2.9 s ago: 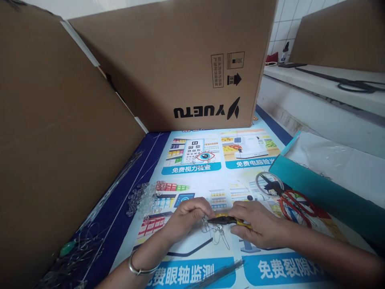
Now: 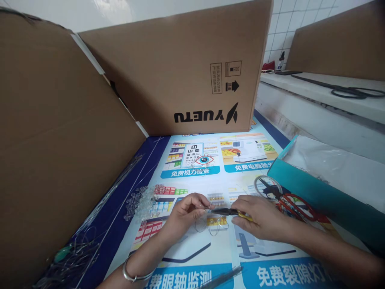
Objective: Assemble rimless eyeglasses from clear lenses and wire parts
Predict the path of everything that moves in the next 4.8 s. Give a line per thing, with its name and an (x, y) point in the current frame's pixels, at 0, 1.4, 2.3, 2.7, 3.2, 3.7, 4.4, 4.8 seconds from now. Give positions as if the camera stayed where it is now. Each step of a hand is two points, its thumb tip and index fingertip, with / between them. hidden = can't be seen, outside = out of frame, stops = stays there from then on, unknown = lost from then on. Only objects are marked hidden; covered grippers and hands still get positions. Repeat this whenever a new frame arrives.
yellow-handled pliers: (230, 212) (228, 216) (226, 222) (226, 224) (226, 225) (227, 216) (227, 215) (227, 218)
wire frame with clear pieces: (210, 222) (214, 224) (213, 229) (213, 231) (213, 231) (213, 225) (212, 226) (213, 231)
left hand: (205, 211)/(203, 211) (203, 211)/(205, 215) (204, 218)/(207, 221) (206, 220)/(208, 224) (206, 221)/(209, 225) (206, 215)/(210, 216) (204, 212)/(206, 214) (205, 215)/(207, 217)
right hand: (236, 220)/(234, 214) (234, 224)/(235, 216) (232, 236)/(230, 223) (232, 238)/(231, 224) (231, 234)/(234, 226) (231, 226)/(237, 218) (232, 226)/(236, 217) (232, 228)/(232, 219)

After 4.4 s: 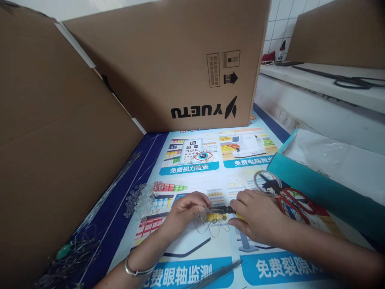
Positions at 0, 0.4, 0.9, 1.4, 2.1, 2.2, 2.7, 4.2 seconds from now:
yellow-handled pliers: (226, 210) (227, 213) (227, 214) (227, 213) (231, 189) (238, 188) stops
left hand: (203, 208)/(205, 209) (205, 210)/(206, 212) (205, 211)/(207, 212) (205, 210)/(207, 212) (204, 201)/(202, 203) (205, 203)/(204, 204) (208, 203)/(209, 205) (206, 224)/(206, 225)
right hand: (232, 220)/(235, 211) (231, 223)/(232, 214) (230, 222)/(233, 215) (230, 221)/(233, 213) (231, 209)/(228, 193) (224, 218)/(221, 207) (224, 213)/(231, 220) (230, 228)/(233, 226)

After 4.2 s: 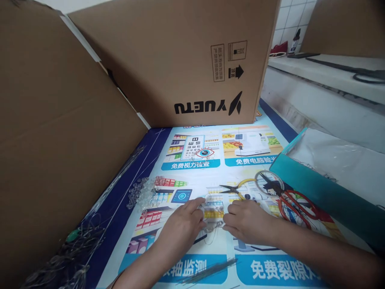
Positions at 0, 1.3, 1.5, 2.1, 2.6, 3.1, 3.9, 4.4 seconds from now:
wire frame with clear pieces: (212, 217) (209, 221) (208, 221) (210, 220) (209, 221) (210, 222) (212, 225) (210, 220)
left hand: (203, 221)/(203, 223) (193, 208)/(194, 211) (191, 206)/(192, 207) (192, 231)/(198, 228) (191, 233)/(194, 233) (191, 234)/(191, 232) (200, 241)/(203, 236) (196, 239)/(201, 234)
right hand: (226, 228)/(230, 225) (225, 228)/(230, 225) (226, 228)/(230, 225) (227, 230)/(231, 224) (227, 229)/(232, 225) (227, 231)/(234, 227) (227, 248)/(230, 245) (229, 248)/(236, 241)

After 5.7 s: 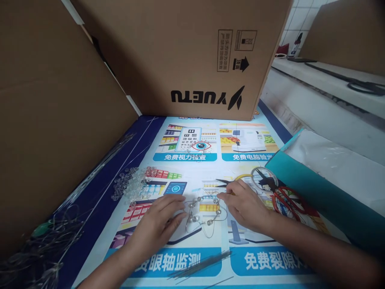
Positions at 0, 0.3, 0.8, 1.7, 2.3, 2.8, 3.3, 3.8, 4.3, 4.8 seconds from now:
left hand: (181, 215)/(186, 209) (178, 207)/(182, 203) (176, 207)/(183, 204) (178, 210)/(192, 206) (192, 203)/(206, 193) (192, 209)/(208, 198) (190, 208)/(205, 197) (185, 198)/(194, 190) (187, 203)/(202, 200) (193, 210)/(202, 200)
right hand: (229, 202)/(219, 198) (229, 203)/(220, 202) (224, 225)/(216, 224) (224, 228)/(216, 228) (223, 209)/(213, 198) (222, 214)/(214, 201) (226, 215)/(215, 201) stops

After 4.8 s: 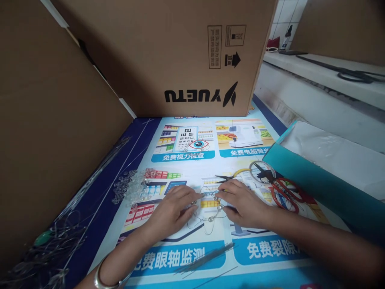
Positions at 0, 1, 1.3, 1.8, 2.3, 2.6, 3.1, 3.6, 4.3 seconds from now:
wire frame with clear pieces: (206, 209) (207, 210) (207, 209) (204, 212) (204, 210) (211, 203) (217, 189) (216, 184) (218, 168)
left hand: (194, 206)/(203, 197) (196, 209)/(204, 195) (195, 208)/(204, 196) (191, 204)/(201, 191) (188, 206)/(196, 198) (208, 222)/(217, 198) (220, 227)/(229, 201) (217, 212)/(225, 192) (221, 177)/(224, 164)
right hand: (227, 208)/(216, 197) (225, 210)/(216, 196) (225, 210)/(215, 196) (226, 210)/(216, 196) (225, 205)/(217, 191) (227, 201)/(220, 187) (231, 199)/(222, 188) (233, 197)/(224, 190) (231, 196)/(225, 189)

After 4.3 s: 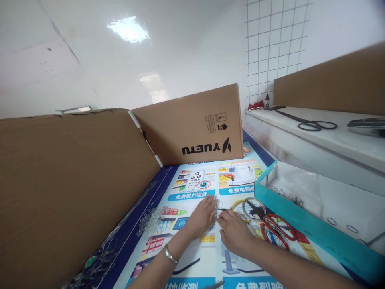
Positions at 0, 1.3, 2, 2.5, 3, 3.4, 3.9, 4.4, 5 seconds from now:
left hand: (216, 213)/(220, 201) (207, 188)/(207, 181) (204, 187)/(202, 179) (196, 181)/(195, 176) (194, 180)/(194, 175) (200, 185)/(200, 179) (200, 186)/(200, 179) (190, 178)/(191, 173) (179, 174)/(181, 171)
right hand: (222, 230)/(217, 224) (221, 230)/(217, 225) (220, 230)/(217, 224) (221, 229)/(216, 225) (221, 228)/(216, 224) (221, 228)/(215, 224) (220, 229)/(216, 224) (222, 228)/(217, 221) (225, 221)/(224, 210)

